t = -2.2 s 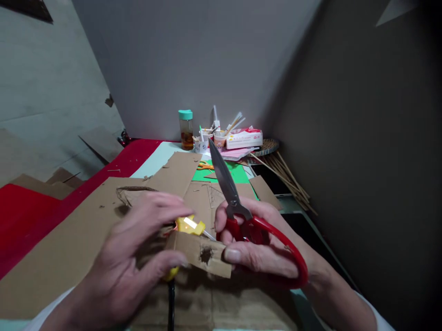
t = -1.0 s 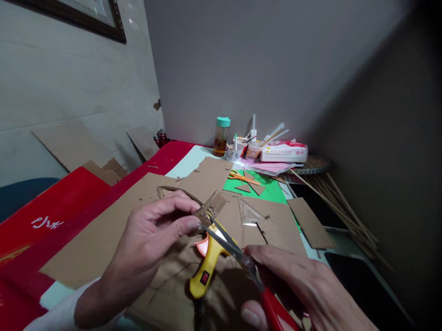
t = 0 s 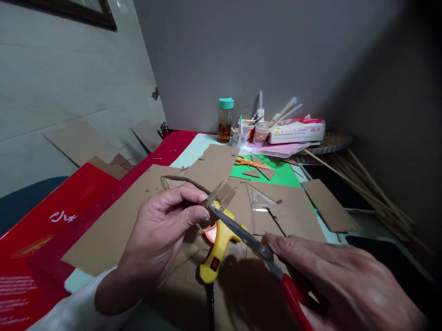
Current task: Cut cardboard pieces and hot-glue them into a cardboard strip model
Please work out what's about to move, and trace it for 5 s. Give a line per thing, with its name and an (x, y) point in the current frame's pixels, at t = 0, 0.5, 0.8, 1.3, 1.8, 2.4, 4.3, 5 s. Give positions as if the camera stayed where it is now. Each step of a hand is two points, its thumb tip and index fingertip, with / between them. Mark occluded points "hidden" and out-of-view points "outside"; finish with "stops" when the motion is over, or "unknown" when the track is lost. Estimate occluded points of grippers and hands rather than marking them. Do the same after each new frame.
large red-handled scissors: (272, 262) (274, 264) (268, 258) (268, 261) (266, 275) (261, 260) (266, 259) (274, 247)
left hand: (218, 207)/(208, 204) (225, 207)/(212, 203) (221, 205)/(212, 204) (219, 207)/(213, 207) (208, 206)/(211, 211) (213, 204)/(213, 200) (211, 197)/(203, 190) (214, 203)/(210, 184)

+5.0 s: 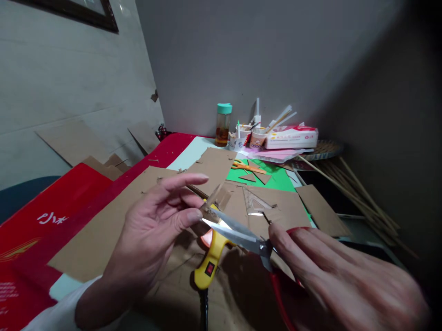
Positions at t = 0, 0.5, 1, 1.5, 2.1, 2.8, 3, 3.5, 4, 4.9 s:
brown cardboard strip: (214, 202) (212, 213) (213, 221) (219, 222) (218, 218) (224, 223) (225, 223) (227, 226) (231, 218) (231, 241)
large red-handled scissors: (269, 252) (273, 255) (275, 258) (276, 261) (273, 267) (272, 269) (270, 268) (269, 264) (272, 258) (279, 200)
left hand: (211, 207)/(207, 188) (214, 216)/(212, 201) (216, 226)/(211, 207) (211, 228)/(212, 214) (210, 232)/(210, 216) (211, 232)/(215, 223) (210, 230)/(217, 223) (218, 243)/(218, 228) (218, 229)/(212, 202) (221, 236)/(222, 224)
right hand: (290, 264)/(268, 234) (288, 258)/(268, 245) unknown

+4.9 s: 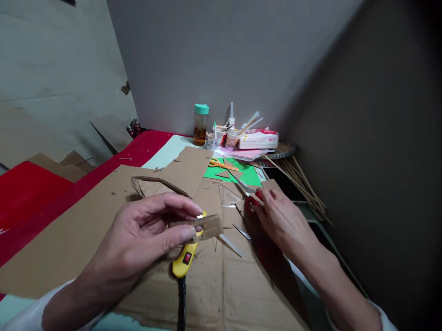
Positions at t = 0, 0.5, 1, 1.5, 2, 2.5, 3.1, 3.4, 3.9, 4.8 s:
brown cardboard strip: (206, 227) (216, 233) (218, 197) (232, 208) (250, 222) (245, 206) (191, 157) (197, 157) (207, 165) (230, 199)
large red-handled scissors: (249, 193) (255, 203) stops
left hand: (197, 224)/(198, 214) (217, 226)/(232, 219) (221, 211)/(215, 212) (218, 223)/(216, 225) (242, 241)/(235, 233) (232, 233)/(225, 240) (195, 195)/(189, 198) (193, 198)/(194, 202) (201, 210)/(199, 208) (236, 248)/(225, 244)
right hand: (258, 204)/(256, 200) (223, 241)/(230, 250) (226, 225)/(230, 229) (222, 232)/(234, 247) (252, 241)/(240, 218) (239, 206)/(248, 210) (278, 192)/(279, 196) (253, 211)/(250, 212) (236, 219)/(235, 228) (235, 233)/(233, 238)

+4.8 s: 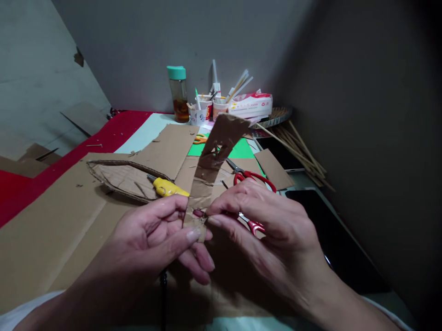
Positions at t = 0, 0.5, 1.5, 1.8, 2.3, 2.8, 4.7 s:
brown cardboard strip: (207, 172) (215, 180) (218, 189) (218, 186) (215, 183) (194, 166) (117, 120)
left hand: (214, 231)/(204, 227) (218, 229)/(207, 227) (215, 233)/(201, 261) (211, 231)/(201, 247) (205, 221)/(198, 238) (181, 202)/(180, 184) (130, 161)/(128, 161)
right hand: (213, 214)/(211, 220) (214, 225)/(210, 235) (198, 228)/(221, 232) (208, 220)/(224, 225) (210, 208)/(224, 222) (219, 194)/(232, 208) unknown

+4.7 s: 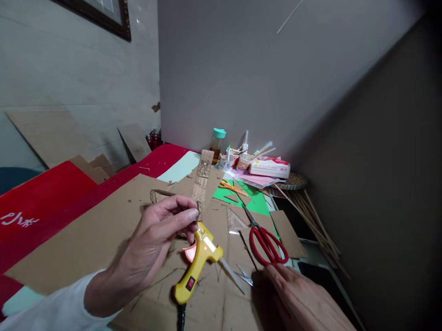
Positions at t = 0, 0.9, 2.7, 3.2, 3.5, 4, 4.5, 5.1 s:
brown cardboard strip: (201, 184) (208, 198) hidden (203, 207) (201, 204) (200, 202) (203, 207) (203, 207)
large red-handled scissors: (257, 230) (257, 230) (231, 265) (232, 268) (232, 269) (233, 268) (238, 270) (238, 271)
left hand: (203, 212)/(198, 209) (214, 227)/(205, 225) unknown

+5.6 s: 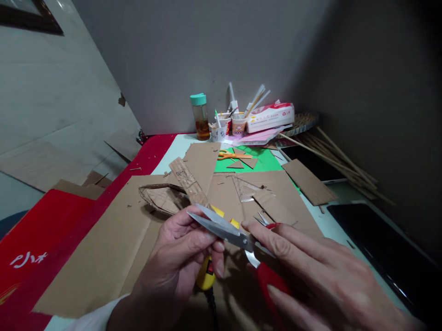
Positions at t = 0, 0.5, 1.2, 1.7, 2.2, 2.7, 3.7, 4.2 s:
brown cardboard strip: (191, 187) (192, 186) (194, 190) (202, 191) (208, 195) (211, 196) (205, 189) (205, 191)
large red-handled scissors: (255, 248) (253, 247) (267, 224) (276, 238) (281, 250) (285, 256) (262, 218) (261, 221)
left hand: (228, 227)/(218, 224) (228, 226)/(219, 224) (224, 230)/(221, 233) (222, 228)/(217, 230) (231, 240)/(221, 237) (235, 248)/(225, 243) (242, 236)/(235, 234) (243, 236)/(236, 233)
right hand: (275, 271)/(246, 221) (271, 268)/(244, 224) (261, 249)/(251, 228) (284, 287)/(261, 240) (283, 300)/(271, 256) (285, 294)/(275, 270) (233, 259)/(247, 211) (234, 248)/(248, 211)

